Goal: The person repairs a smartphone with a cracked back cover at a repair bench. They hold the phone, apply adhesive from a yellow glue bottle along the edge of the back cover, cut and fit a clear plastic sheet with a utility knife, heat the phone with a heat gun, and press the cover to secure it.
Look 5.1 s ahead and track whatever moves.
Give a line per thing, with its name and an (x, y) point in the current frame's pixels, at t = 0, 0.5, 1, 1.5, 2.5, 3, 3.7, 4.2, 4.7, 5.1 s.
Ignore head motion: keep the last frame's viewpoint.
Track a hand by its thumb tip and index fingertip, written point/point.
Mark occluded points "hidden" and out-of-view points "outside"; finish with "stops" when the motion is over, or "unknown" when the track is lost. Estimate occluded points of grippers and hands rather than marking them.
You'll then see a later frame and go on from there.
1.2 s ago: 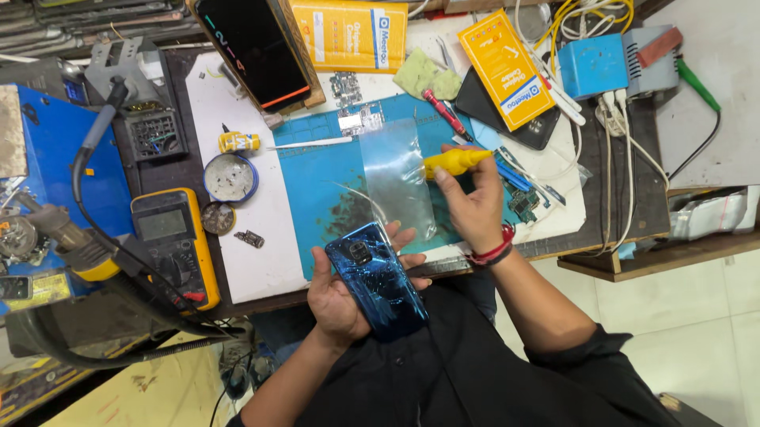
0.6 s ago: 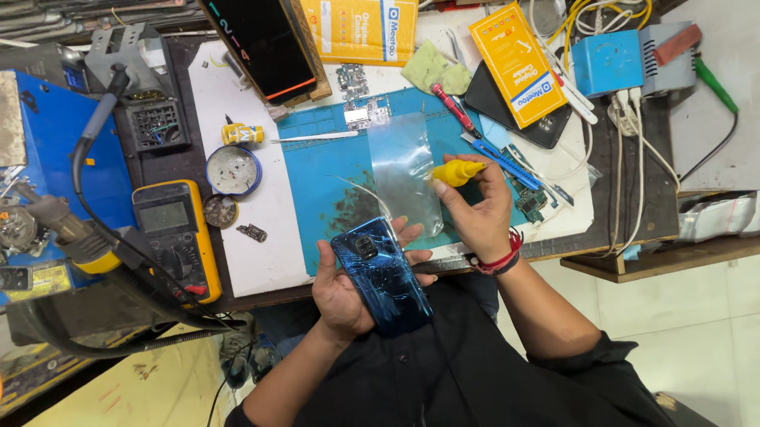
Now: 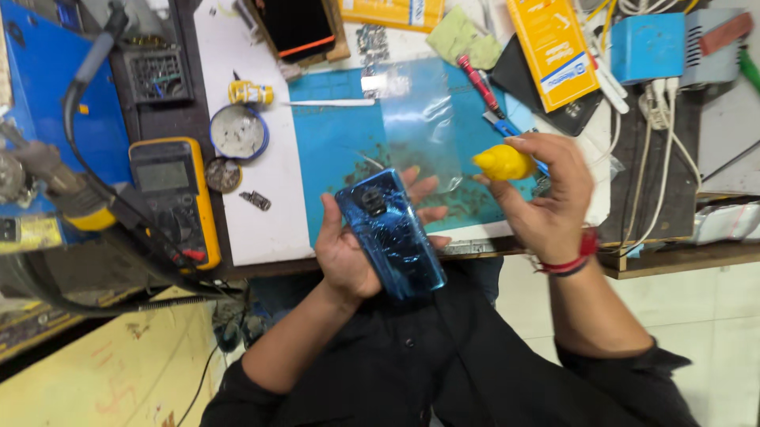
blue smartphone with cracked back: (389, 235) (401, 236) (404, 236) (405, 239) (411, 243) (392, 250) (398, 259) (411, 271) stops
yellow glue bottle: (503, 163) (502, 155) (520, 159) (533, 166) (538, 167) (531, 20) hidden hidden hidden hidden
clear plastic sheet: (420, 126) (434, 124) (438, 125) (446, 124) (458, 137) (431, 146) (445, 147) (460, 161) (472, 149) (481, 158)
left hand: (319, 193)/(413, 172) (329, 188)/(428, 168) (333, 189)/(430, 171) (337, 188)/(438, 175) (346, 185)/(443, 181) (328, 197)/(419, 187) (333, 209)/(429, 201) (353, 224)/(451, 233) (362, 226)/(455, 245) (363, 226)/(451, 238)
right hand: (489, 174)/(514, 142) (525, 150)/(506, 145) (532, 169)/(511, 161) (547, 185)/(518, 173) (557, 178)/(538, 171) (499, 30)/outside (473, 168)/(446, 157) (443, 214)/(434, 217) (444, 218)/(441, 223) (448, 217)/(446, 226)

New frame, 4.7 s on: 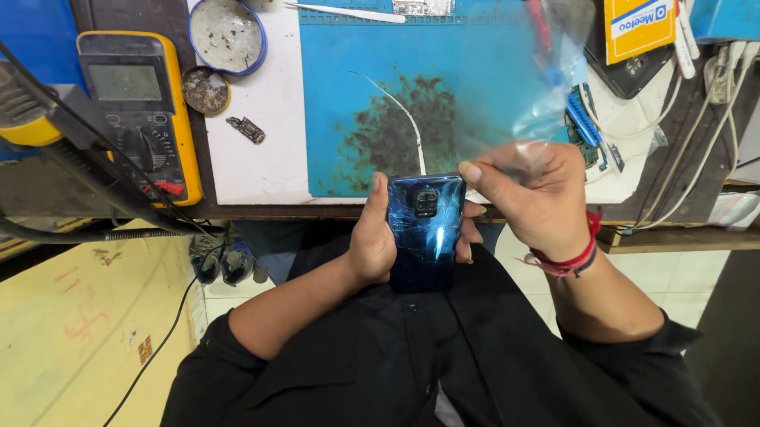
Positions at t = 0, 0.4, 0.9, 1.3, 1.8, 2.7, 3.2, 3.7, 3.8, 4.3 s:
blue smartphone with cracked back: (424, 232) (423, 232) (418, 229) (424, 232) (423, 235) (414, 233) (407, 227) (414, 229) (411, 231) (418, 233)
clear plastic sheet: (522, 93) (529, 106) (532, 108) (534, 123) (526, 138) (583, 126) (543, 136) (531, 128) (528, 129) (584, 125)
left hand: (371, 171)/(472, 205) (371, 172)/(468, 196) (359, 173)/(458, 196) (374, 178)/(447, 199) (373, 181)/(449, 201) (367, 189)/(423, 195) (353, 172)/(433, 193) (357, 174)/(448, 204) (361, 175)/(439, 199) (368, 178)/(456, 203)
right hand: (471, 174)/(466, 179) (475, 174)/(469, 183) (471, 177)/(457, 178) (476, 179)/(457, 179) (472, 185)/(455, 182) (463, 187)/(448, 179) (455, 177)/(434, 167) (463, 178)/(448, 179) (463, 178)/(447, 177) (468, 173)/(456, 170)

